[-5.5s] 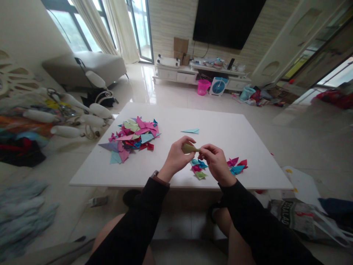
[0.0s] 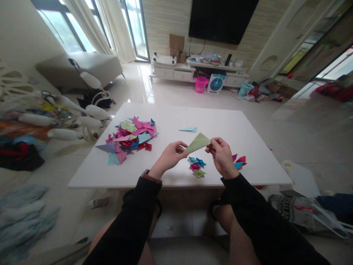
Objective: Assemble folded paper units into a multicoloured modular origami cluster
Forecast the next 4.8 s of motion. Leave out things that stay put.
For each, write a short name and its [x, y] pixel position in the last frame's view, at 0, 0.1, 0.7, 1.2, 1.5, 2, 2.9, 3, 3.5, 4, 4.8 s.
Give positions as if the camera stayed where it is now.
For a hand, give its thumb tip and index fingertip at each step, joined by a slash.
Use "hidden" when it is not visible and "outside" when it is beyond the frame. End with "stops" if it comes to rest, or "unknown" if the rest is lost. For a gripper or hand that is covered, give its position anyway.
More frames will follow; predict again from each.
light green folded paper plane: [199, 143] [199, 142] [199, 143] [200, 141] [200, 141] [197, 141] [203, 129] [198, 127] [189, 128] stops
light blue folded paper plane: [144, 138] [144, 138] [144, 138] [144, 138] [144, 138] [144, 138] [144, 138] [144, 138] [144, 138] [144, 138] [150, 124]
left hand: [190, 155]/[189, 148] [190, 155]/[189, 146] [187, 147]/[187, 144] [188, 145]/[184, 144] [187, 144]/[183, 142] [191, 144]/[184, 142] [188, 144]/[183, 137] [188, 145]/[187, 140] [189, 146]/[191, 142] [185, 141]/[188, 137] [173, 135]/[176, 132]
right hand: [210, 138]/[211, 142] [211, 138]/[213, 142] [212, 140]/[214, 144] [208, 141]/[209, 140] [207, 142]/[210, 142] [205, 143]/[208, 143] [206, 132]/[211, 134] [203, 129]/[207, 130] [193, 127]/[196, 127] [159, 136]/[156, 135] [153, 127]/[155, 128]

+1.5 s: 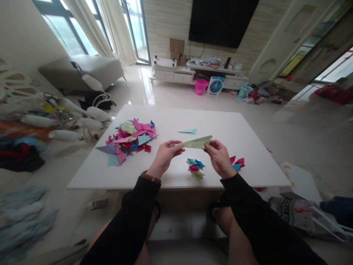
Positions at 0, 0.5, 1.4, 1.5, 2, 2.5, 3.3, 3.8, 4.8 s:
light green folded paper plane: [198, 143] [195, 143] [202, 131] [197, 129] [188, 129] stops
light blue folded paper plane: [143, 139] [143, 139] [143, 139] [143, 139] [143, 139] [143, 139] [149, 126] [200, 141] [201, 136]
left hand: [186, 146]/[182, 144] [190, 146]/[183, 144] [186, 145]/[182, 139] [186, 147]/[186, 142] [187, 147]/[189, 144] [184, 143]/[187, 139] [172, 137]/[174, 134] [194, 153]/[193, 142] [201, 150]/[200, 143]
right hand: [205, 144]/[209, 144] [203, 145]/[206, 145] [205, 134]/[210, 135] [201, 131]/[206, 132] [193, 129]/[196, 129] [158, 138]/[155, 137] [152, 129]/[155, 129] [198, 147]/[203, 147] [198, 147]/[201, 145]

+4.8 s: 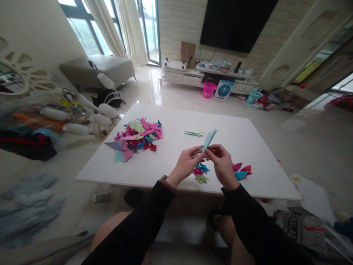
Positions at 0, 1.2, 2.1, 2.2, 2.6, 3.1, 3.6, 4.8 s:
light blue folded paper plane: [209, 140] [200, 143] [207, 142] [207, 142] [207, 141] [207, 141] [207, 145] [208, 142]
left hand: [208, 154]/[207, 146] [203, 152]/[195, 149] [207, 155]/[206, 151] [207, 155]/[206, 151] [208, 155]/[208, 151] [207, 154]/[206, 150] [206, 153]/[204, 149] [207, 155]/[203, 154]

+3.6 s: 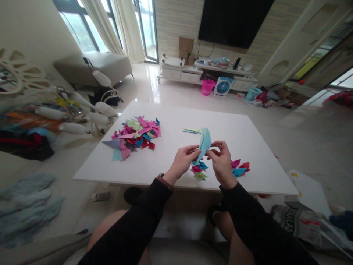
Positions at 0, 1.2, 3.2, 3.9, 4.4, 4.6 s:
light blue folded paper plane: [205, 142] [205, 139] [194, 131] stops
red folded paper plane: hidden hidden hidden hidden [150, 133] [173, 137]
left hand: [204, 151]/[202, 147] [205, 153]/[201, 152] [185, 143]/[187, 139] [180, 140]/[183, 137] [169, 137]/[172, 135] [170, 142]/[173, 137]
right hand: [206, 149]/[212, 146] [206, 148]/[211, 147] [199, 130]/[202, 129] [131, 150]/[129, 150] [158, 132]/[157, 132] [179, 137]/[180, 136]

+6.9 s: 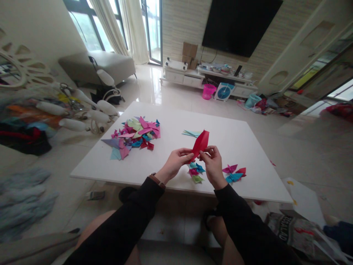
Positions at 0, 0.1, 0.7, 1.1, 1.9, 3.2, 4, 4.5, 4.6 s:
red folded paper plane: [201, 144] [199, 143] [203, 142] [202, 143] [203, 144] [203, 143] [212, 141] [215, 138] [216, 140]
left hand: [196, 154]/[193, 152] [195, 154]/[194, 152] [197, 158]/[194, 153] [197, 159]/[191, 155] [197, 157]/[197, 153] [198, 158]/[195, 155] [202, 152]/[194, 149] [196, 138]/[187, 138] [194, 136]/[187, 135]
right hand: [200, 151]/[206, 151] [200, 151]/[204, 151] [200, 151]/[203, 152] [203, 150]/[205, 149] [200, 151]/[203, 150] [198, 151]/[201, 151] [213, 141]/[214, 142] [219, 140]/[218, 142] [220, 141]/[219, 143]

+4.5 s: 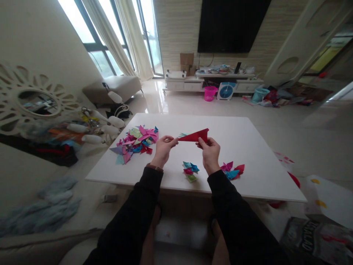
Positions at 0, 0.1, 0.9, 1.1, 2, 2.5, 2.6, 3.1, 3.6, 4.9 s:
red folded paper plane: [196, 136] [198, 137] [186, 135] [189, 135] stops
small red origami piece: [149, 151] [149, 151] [149, 151] [149, 151] [167, 149] [180, 148] [189, 152] [189, 154] [185, 156] [177, 164]
left hand: [179, 138]/[172, 139] [177, 136]/[172, 136] [181, 133]/[178, 133] [184, 133]/[183, 134] [153, 154]/[153, 151] [181, 151]/[182, 151] [189, 156]/[191, 156] [187, 159]/[190, 154] [182, 160]/[186, 157] [174, 163]/[174, 163]
right hand: [199, 137]/[201, 139] [200, 138]/[201, 140] [213, 141]/[219, 144] [208, 143]/[214, 145] [202, 149]/[205, 146] [200, 147]/[201, 145] [199, 146]/[199, 144] [192, 157]/[190, 149] [184, 153]/[189, 154] [190, 155]/[189, 155]

